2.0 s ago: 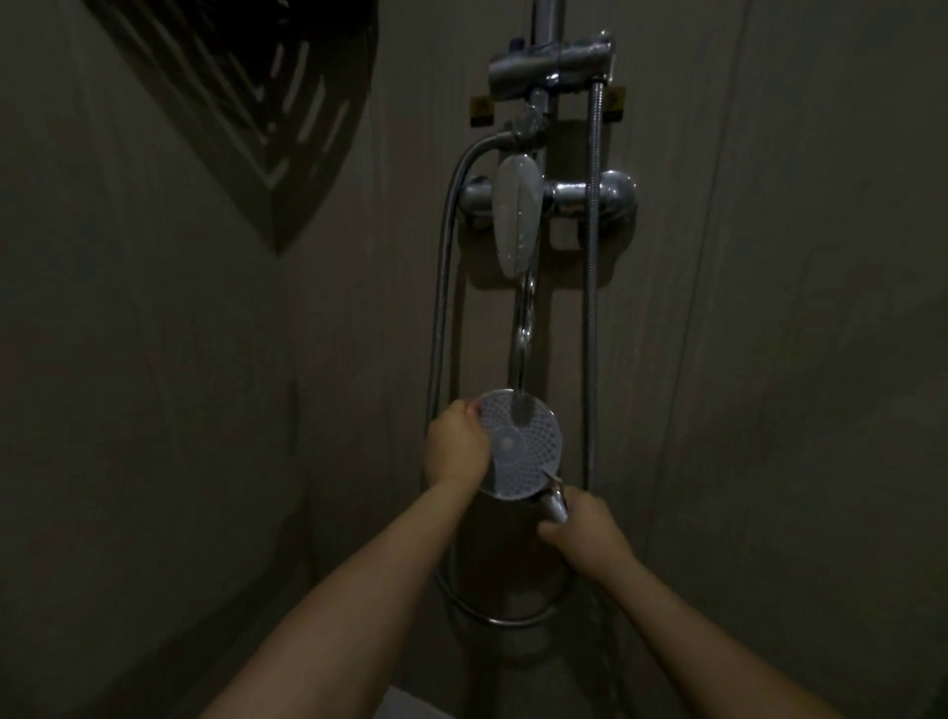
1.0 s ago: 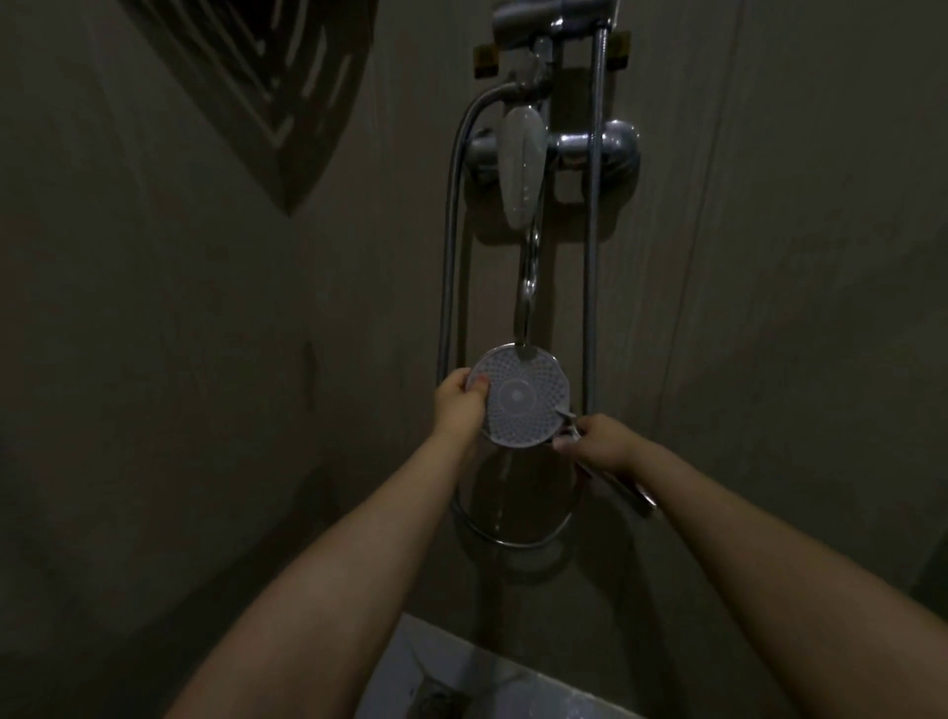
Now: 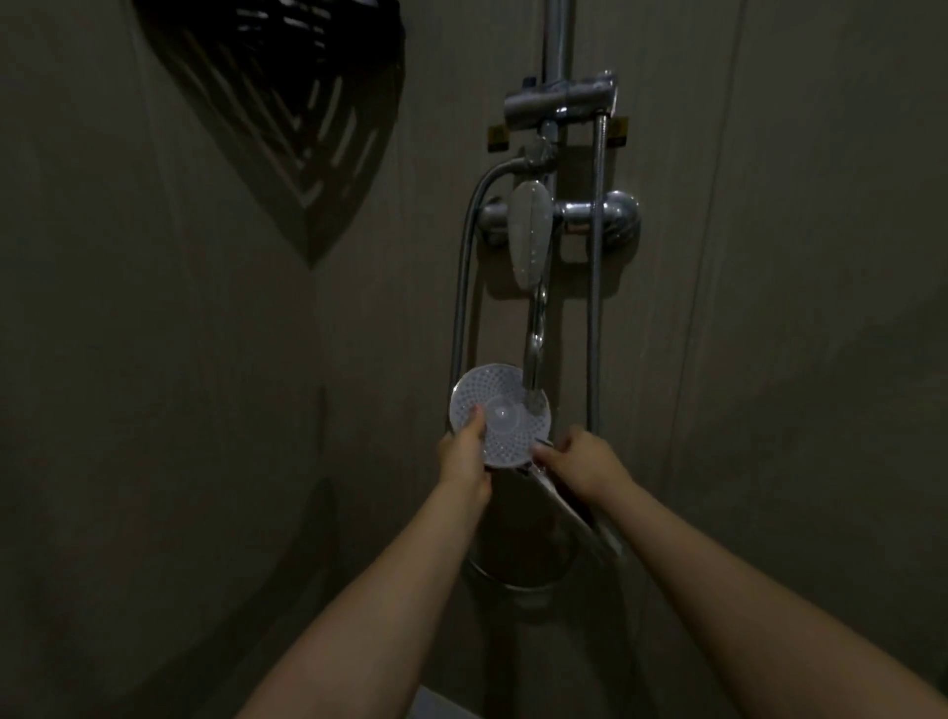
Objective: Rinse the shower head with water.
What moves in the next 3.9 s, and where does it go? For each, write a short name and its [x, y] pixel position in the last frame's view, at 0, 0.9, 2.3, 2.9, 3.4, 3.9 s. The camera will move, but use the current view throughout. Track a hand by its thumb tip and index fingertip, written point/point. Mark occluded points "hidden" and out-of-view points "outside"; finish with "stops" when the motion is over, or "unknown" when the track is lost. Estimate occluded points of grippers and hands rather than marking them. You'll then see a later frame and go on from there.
round chrome handheld shower head: [505, 424] [517, 437] [520, 447] [493, 431] [458, 414] [430, 432]
left hand: [487, 411]/[492, 414] [497, 427]/[487, 423] [492, 426]/[486, 421] [466, 410]/[462, 404] [437, 393]/[439, 387] [406, 405]/[407, 398]
right hand: [535, 443]/[547, 458] [551, 407]/[552, 390] [553, 244]/[555, 275] [517, 274]/[522, 288] [462, 375]/[510, 380] [439, 384]/[454, 397]

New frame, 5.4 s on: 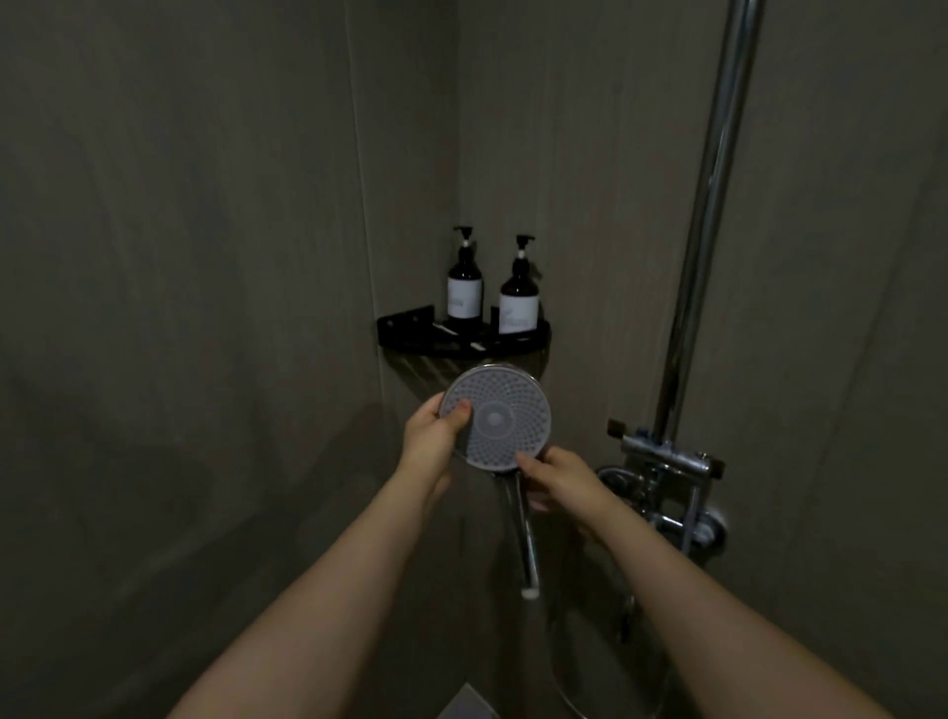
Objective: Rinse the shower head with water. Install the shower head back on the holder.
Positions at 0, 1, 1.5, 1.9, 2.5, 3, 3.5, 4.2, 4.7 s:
round chrome handheld shower head: [496, 427] [530, 287] [575, 319] [558, 341] [504, 283] [301, 209] [245, 227] [253, 249] [263, 248]
flexible metal shower hose: [570, 700] [570, 700] [647, 667] [666, 691] [665, 624] [529, 576] [507, 572] [519, 568] [496, 575]
left hand: [466, 404]/[469, 391] [545, 319]/[543, 306] [581, 347]/[590, 333] [571, 370]/[566, 357] [516, 313]/[520, 303] [326, 248]/[355, 241] [303, 270]/[310, 260] [306, 287]/[312, 278] [309, 291]/[319, 281]
right hand: [511, 453]/[511, 453] [686, 511]/[684, 518] [690, 495]/[687, 494] [692, 460]/[689, 451] [645, 414]/[633, 398] [483, 399]/[470, 405] [463, 401]/[460, 425] [450, 405]/[459, 400] [451, 397]/[448, 427]

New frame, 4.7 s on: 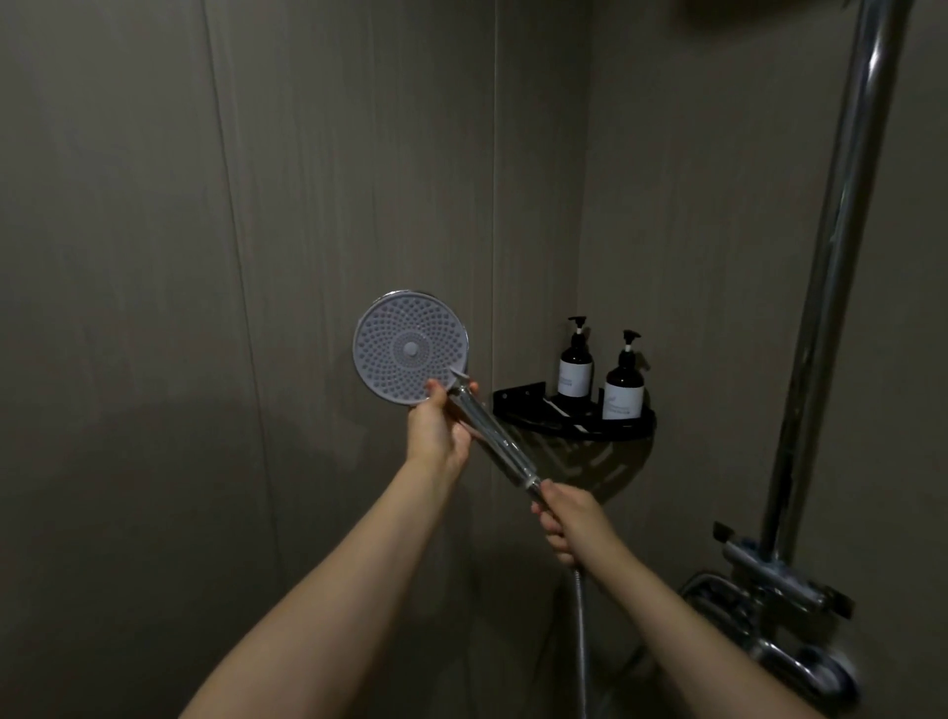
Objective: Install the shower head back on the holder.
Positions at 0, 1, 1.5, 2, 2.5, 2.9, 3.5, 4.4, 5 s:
round chrome handheld shower head: [415, 356] [395, 360] [391, 368] [401, 370] [394, 368] [389, 375] [393, 379] [404, 378] [433, 367]
flexible metal shower hose: [581, 660] [594, 667] [601, 673] [600, 665] [588, 675] [597, 681] [593, 684] [600, 684] [573, 679]
left hand: [440, 386]/[448, 381] [428, 381]/[433, 376] [425, 390]/[428, 384] [432, 393]/[434, 388] [426, 392]/[428, 387] [420, 396]/[425, 392] [425, 402]/[427, 398] [435, 403]/[440, 398] [451, 399]/[467, 393]
right hand: [538, 481]/[532, 507] [525, 486]/[534, 483] [527, 483]/[526, 491] [528, 477]/[529, 490] [515, 493]/[531, 485] [530, 477]/[531, 499] [538, 475]/[533, 495] [544, 474]/[529, 507] [494, 524]/[515, 525]

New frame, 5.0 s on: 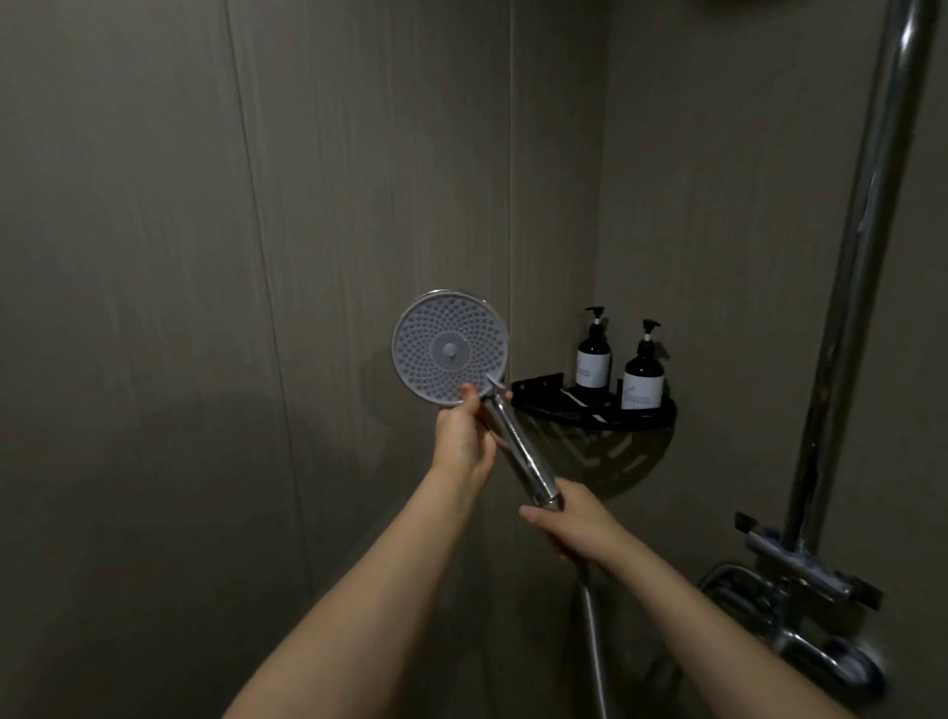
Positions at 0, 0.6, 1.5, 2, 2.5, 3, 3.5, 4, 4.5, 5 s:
round chrome handheld shower head: [453, 356] [465, 354] [549, 356] [541, 382] [538, 391] [589, 457] [622, 489] [616, 489] [621, 498] [597, 496]
flexible metal shower hose: [595, 660] [589, 659] [625, 677] [652, 694] outside outside outside outside outside outside
left hand: [472, 387]/[487, 381] [482, 385]/[498, 384] [558, 386]/[584, 385] [555, 409]/[584, 411] [546, 426]/[579, 443] [596, 525]/[597, 511] [619, 556]/[633, 548] [627, 556]/[635, 554] [627, 561]/[637, 554] [609, 555]/[613, 541]
right hand: [515, 509]/[537, 510] [529, 453]/[528, 497] [560, 527]/[582, 533] [569, 555]/[597, 557] [545, 568]/[576, 570] [749, 569]/[771, 588] [754, 589]/[761, 617] [760, 592]/[752, 606] [770, 597]/[764, 603] [767, 609]/[773, 598]

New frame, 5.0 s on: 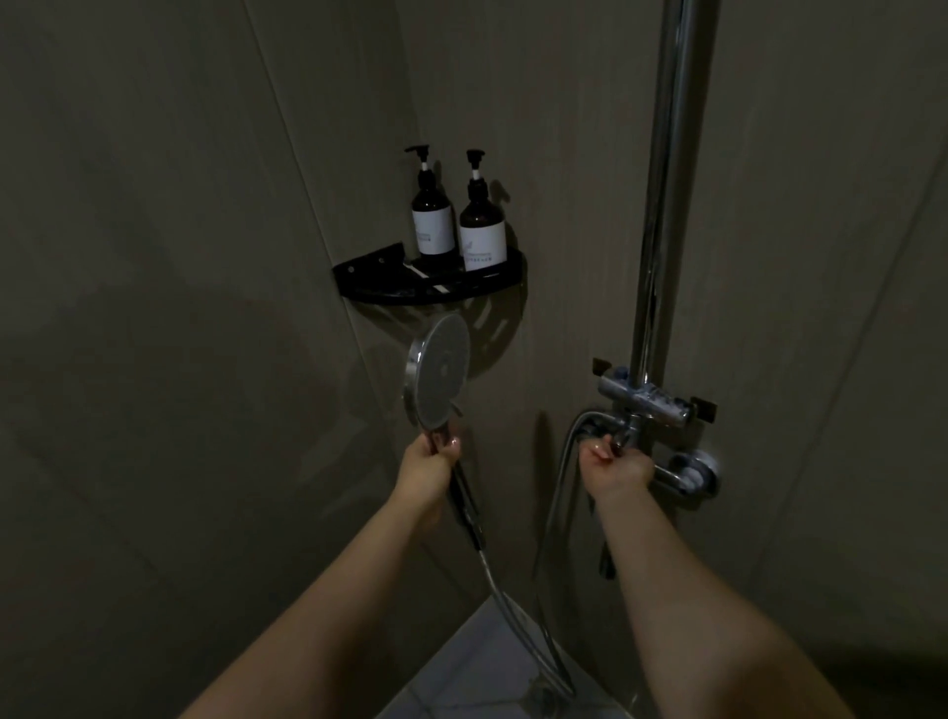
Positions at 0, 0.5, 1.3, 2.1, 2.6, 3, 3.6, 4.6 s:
round chrome handheld shower head: [437, 381] [423, 388] [435, 406] [448, 445] [448, 451] [432, 451] [422, 458] [412, 467]
flexible metal shower hose: [560, 685] [556, 681] [499, 699] [526, 718] [512, 707] outside outside outside
left hand: [457, 441]/[461, 426] [436, 453]/[434, 445] [428, 482]/[427, 459] [440, 518]/[434, 490] [440, 522]/[434, 494] [426, 524]/[420, 495] [417, 531]/[410, 509] [408, 535]/[400, 525]
right hand: [619, 447]/[622, 438] [635, 469]/[624, 469] [595, 518]/[603, 524] stops

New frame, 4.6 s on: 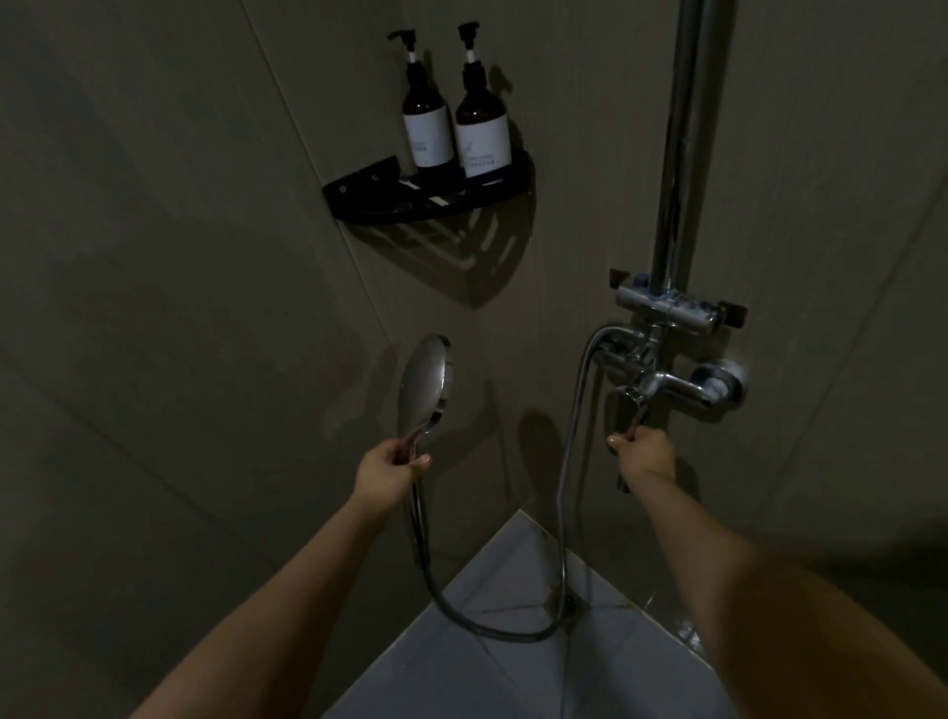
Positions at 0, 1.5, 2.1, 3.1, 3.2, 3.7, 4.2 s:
round chrome handheld shower head: [424, 393] [398, 397] [400, 400] [424, 359] [429, 356] [523, 268] [728, 180]
flexible metal shower hose: [533, 636] [517, 629] [521, 634] [522, 620] [524, 619] [528, 595] [637, 498]
left hand: [425, 458]/[417, 450] [405, 457]/[392, 462] [408, 463]/[400, 467] [421, 425]/[420, 416] [423, 421]/[424, 415] [499, 348]/[517, 345] [691, 275]/[703, 263]
right hand: [611, 439]/[620, 441] [612, 439]/[620, 443] [613, 440]/[620, 441] [573, 458]/[580, 474] [558, 438]/[559, 446] [527, 292]/[519, 268] [747, 190]/[754, 163]

